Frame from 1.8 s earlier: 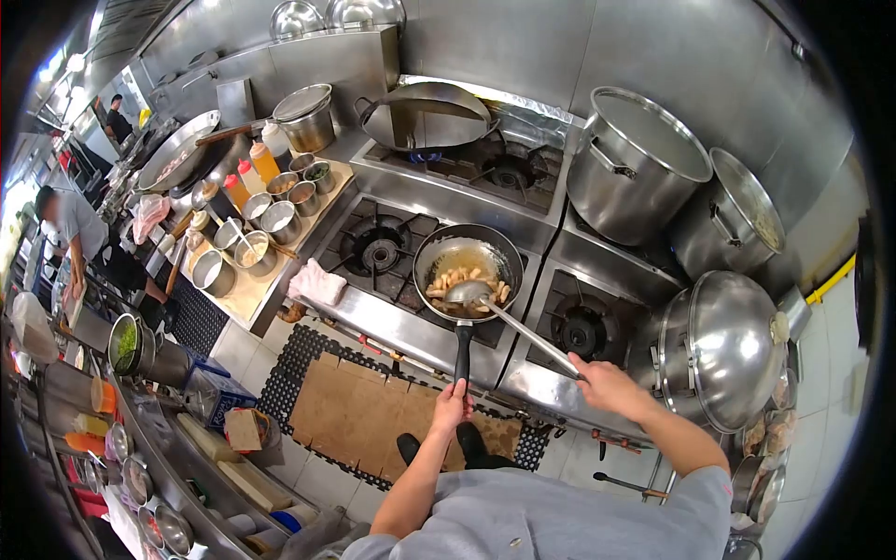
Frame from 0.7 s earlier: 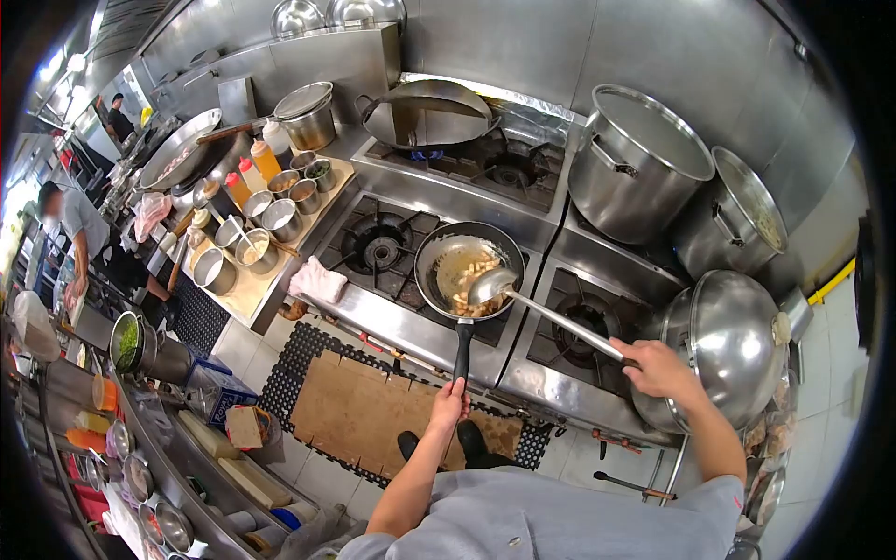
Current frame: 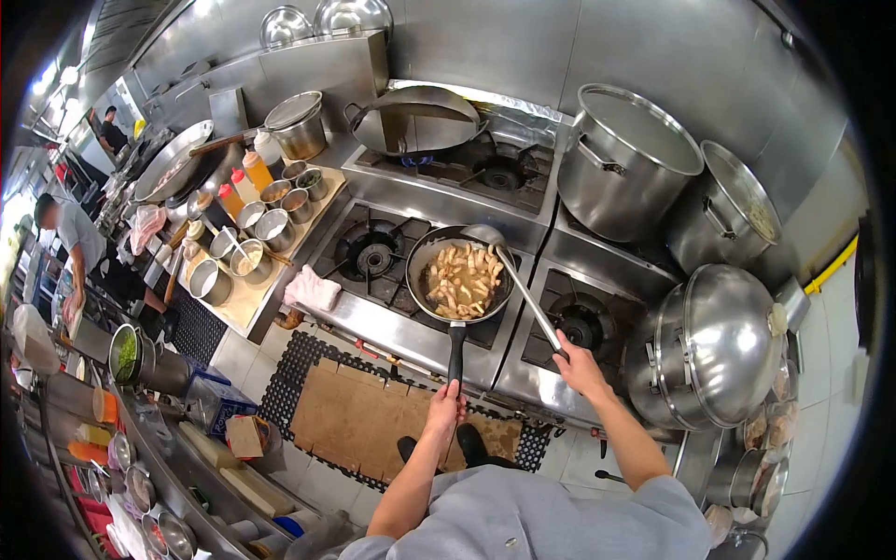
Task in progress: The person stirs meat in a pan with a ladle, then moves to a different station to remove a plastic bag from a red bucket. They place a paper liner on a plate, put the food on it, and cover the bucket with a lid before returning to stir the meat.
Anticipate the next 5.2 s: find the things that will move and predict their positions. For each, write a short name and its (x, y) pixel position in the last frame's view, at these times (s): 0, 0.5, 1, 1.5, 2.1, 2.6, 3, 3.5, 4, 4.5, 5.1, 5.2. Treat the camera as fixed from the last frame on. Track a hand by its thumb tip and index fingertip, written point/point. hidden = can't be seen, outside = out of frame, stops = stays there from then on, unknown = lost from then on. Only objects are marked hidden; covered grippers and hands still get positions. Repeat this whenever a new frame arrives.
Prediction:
long steel ladle: (519, 284) (507, 292) (497, 314) (496, 331) (482, 304) (545, 307) (516, 319) (512, 291) (484, 294) (548, 292) (523, 311) (509, 308)
meat pieces: (462, 279) (457, 283) (454, 297) (459, 284) (457, 287) (475, 294) (469, 288) (458, 280) (457, 287) (469, 287) (455, 281) (458, 280)
right hand: (555, 360)/(559, 333) (539, 363)/(545, 336) (566, 376)/(559, 345) (551, 395)/(548, 365) (528, 363)/(523, 336) (624, 359)/(608, 328) (591, 364)/(575, 334) (540, 359)/(544, 335) (540, 348)/(530, 323) (634, 333)/(612, 310) (585, 361)/(574, 334) (568, 365)/(561, 339)

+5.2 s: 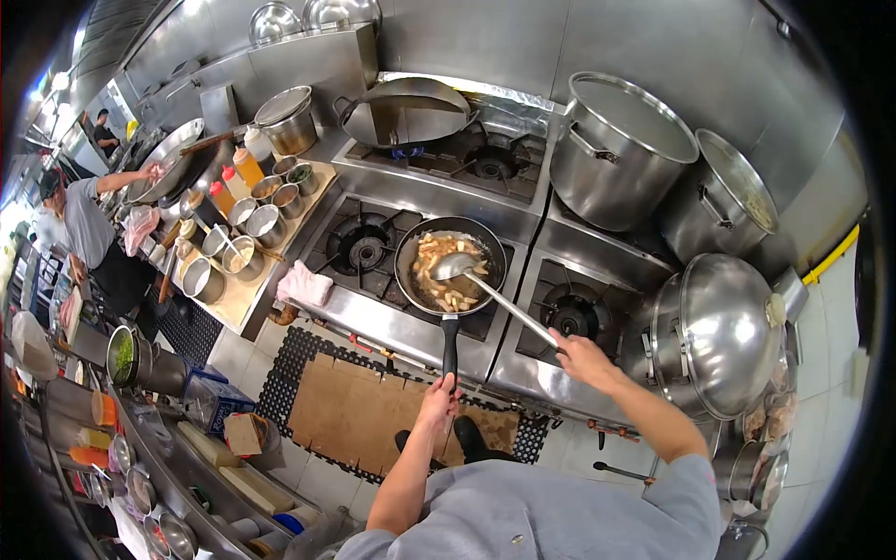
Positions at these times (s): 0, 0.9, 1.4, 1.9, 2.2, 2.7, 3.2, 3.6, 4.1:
long steel ladle: (501, 300) (484, 275) (521, 308) (497, 306) (512, 272) (506, 303) (522, 292) (515, 274) (494, 307)
meat pieces: (448, 272) (445, 275) (458, 292) (452, 277) (452, 273) (464, 279) (460, 278) (454, 272) (451, 283)
right hand: (562, 357)/(555, 330) (531, 333)/(529, 306) (602, 371)/(590, 338) (562, 365)/(554, 339) (550, 339)/(551, 311) (581, 356)/(567, 330) (599, 340)/(577, 313) (552, 347)/(553, 320) (561, 383)/(556, 350)

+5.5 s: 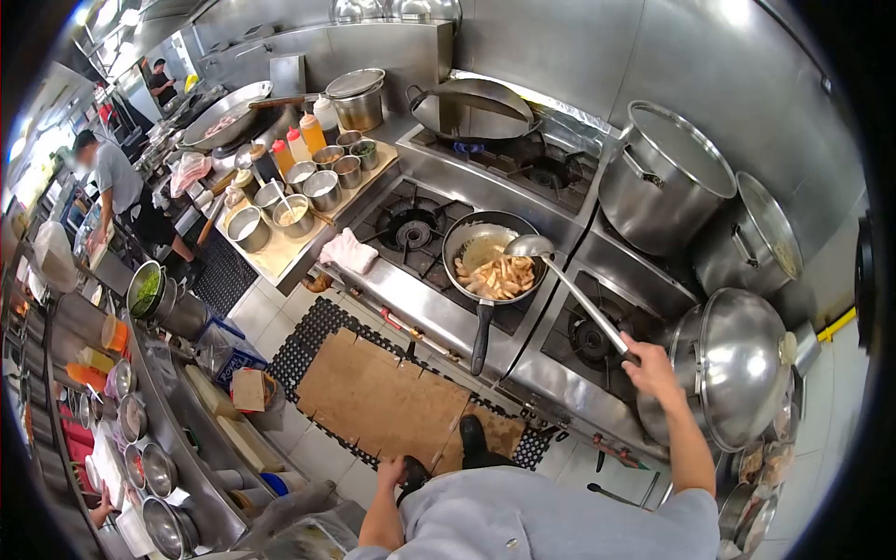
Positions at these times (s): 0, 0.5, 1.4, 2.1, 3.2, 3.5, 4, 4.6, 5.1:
long steel ladle: (570, 286) (527, 295) (517, 303) (517, 303) (517, 303) (517, 303) (517, 303) (517, 303) hidden
knotted clear bag of brown food: hidden hidden hidden (121, 263) (121, 263) (121, 263) (121, 263) (121, 263) (138, 286)
left hand: (400, 455)/(403, 462) (364, 511)/(368, 513) (315, 407)/(309, 398) (372, 510)/(369, 505) (338, 473)/(333, 465) (379, 510)/(378, 511) (354, 525)/(359, 526) (309, 429)/(311, 429) (301, 424)/(310, 425)
right hand: (626, 367)/(624, 334) (545, 373)/(555, 345) (280, 510)/(267, 495) (329, 527)/(322, 519) (476, 458)/(474, 454) (457, 446)/(456, 445) (455, 462)/(460, 461) (336, 405)/(339, 399) (146, 274)/(143, 254)

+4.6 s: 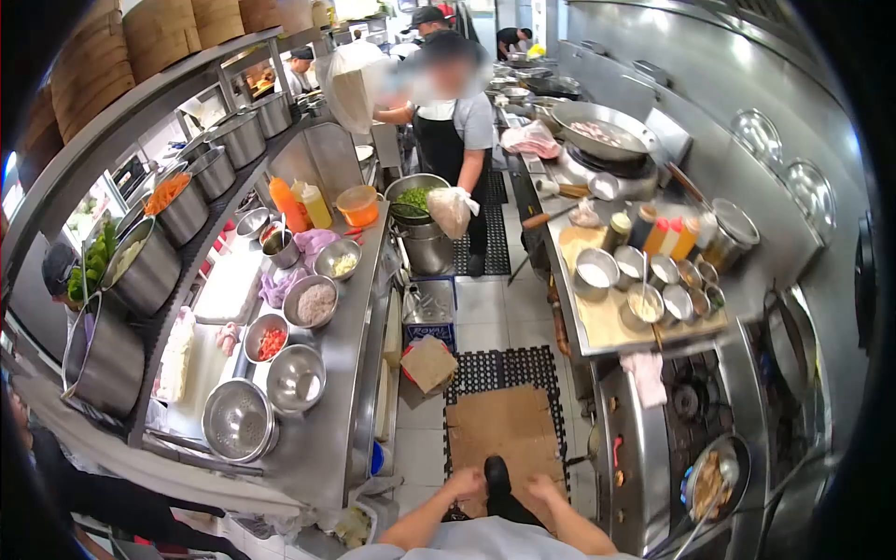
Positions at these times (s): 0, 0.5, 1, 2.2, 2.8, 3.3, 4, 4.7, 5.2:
knotted clear bag of brown food: (449, 211) (447, 210) (455, 288) (439, 310) stops
brown paper sheet: (428, 363) (428, 363) (428, 363) (462, 367) (471, 355) (485, 355) (467, 378) (462, 371) (460, 374)
red bucket: (424, 382) (424, 382) (424, 382) (460, 379) (460, 372) stops
left hand: (485, 482)/(483, 480) (486, 476)/(487, 479) (444, 402)/(447, 407) (437, 365)/(431, 364) (438, 373)/(434, 369) (439, 350)/(437, 350) (444, 365)/(443, 360) (440, 378)/(437, 380) (439, 374)/(430, 377)
right hand: (524, 483)/(527, 477) (458, 204)/(471, 184) (466, 270)/(463, 268) (465, 352)/(462, 349) (490, 336)/(488, 334) (501, 336)/(498, 334) (474, 362)/(472, 354) (477, 363)/(480, 351) (471, 373)/(480, 358)

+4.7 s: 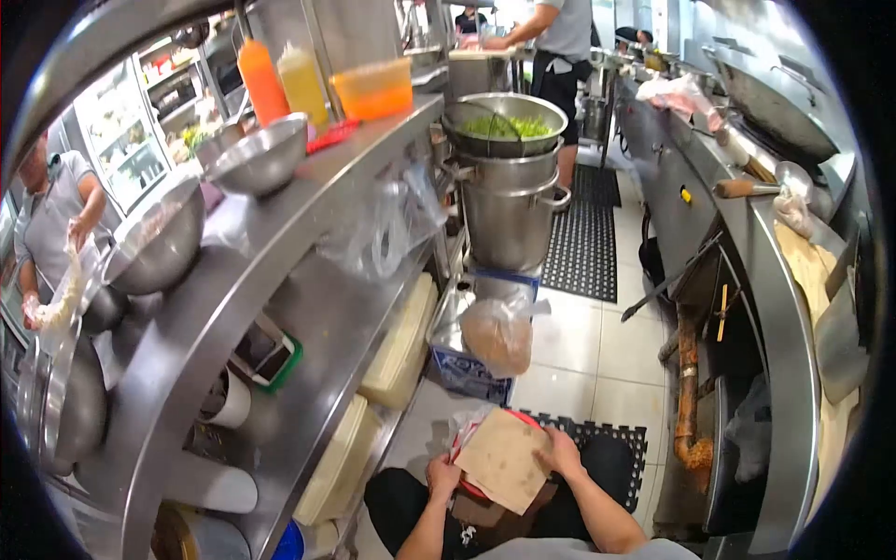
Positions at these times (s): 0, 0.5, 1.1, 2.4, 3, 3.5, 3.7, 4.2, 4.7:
brown paper sheet: (504, 459) (499, 460) (514, 468) (500, 503) (497, 515) (490, 512) (486, 520) hidden hidden
red bucket: (496, 462) (496, 462) (496, 462) (496, 462) (509, 477) (526, 447) (513, 454) stops
white lid with red rim: (496, 455) (498, 454) (495, 457) (497, 481) (499, 488) (490, 478) (487, 484) (490, 514) (493, 522)
crumpled white plastic strip: (466, 426) (466, 426) (470, 429) (517, 460) (513, 475) (501, 451) (497, 455) (511, 521) (512, 527)
left hand: (460, 457)/(454, 457) (463, 446)/(447, 444) (457, 455)/(441, 452) (487, 465)/(487, 450) (470, 484)/(476, 472) (461, 463)/(464, 446) (459, 474)/(460, 461) (486, 535)/(488, 519) (484, 538)/(482, 525)
right hand: (535, 452)/(548, 429) (519, 466)/(544, 438) (490, 489)/(492, 445) (488, 432)/(502, 442) (489, 443)/(501, 452) (521, 427)/(520, 420) (524, 461)/(526, 441) (512, 452)/(517, 427) (532, 344)/(532, 333)

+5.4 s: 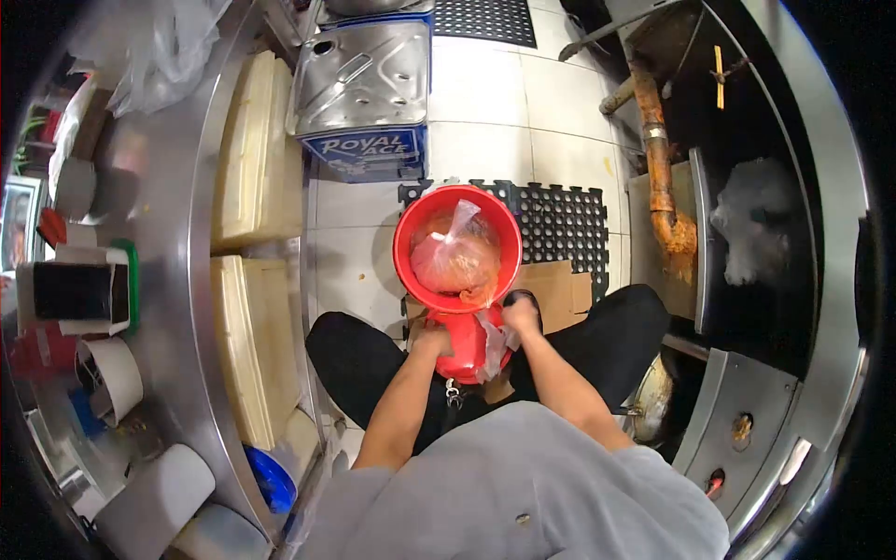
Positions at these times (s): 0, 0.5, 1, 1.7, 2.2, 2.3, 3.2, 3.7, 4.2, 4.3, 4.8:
brown paper sheet: hidden hidden (461, 338) (404, 327) (377, 240) (410, 241) (450, 226) (444, 235) stops
white lid with red rim: (466, 344) (523, 325) (467, 238) (457, 248) (456, 199) stops
crumpled white plastic strip: (491, 344) (523, 344) (545, 226) (533, 233) stops
left hand: (452, 357)/(442, 326) (497, 378)/(500, 353) (431, 316)/(414, 302) (372, 305)/(368, 298) (307, 241)/(302, 224) (355, 241)/(348, 230) (406, 235)/(378, 239) outside unknown
right hand: (506, 301)/(514, 293) (547, 285)/(554, 294) (488, 305)/(476, 287) (431, 293)/(422, 261) (462, 246)/(470, 191) (478, 243)/(485, 197) (502, 215)/(526, 199) unknown

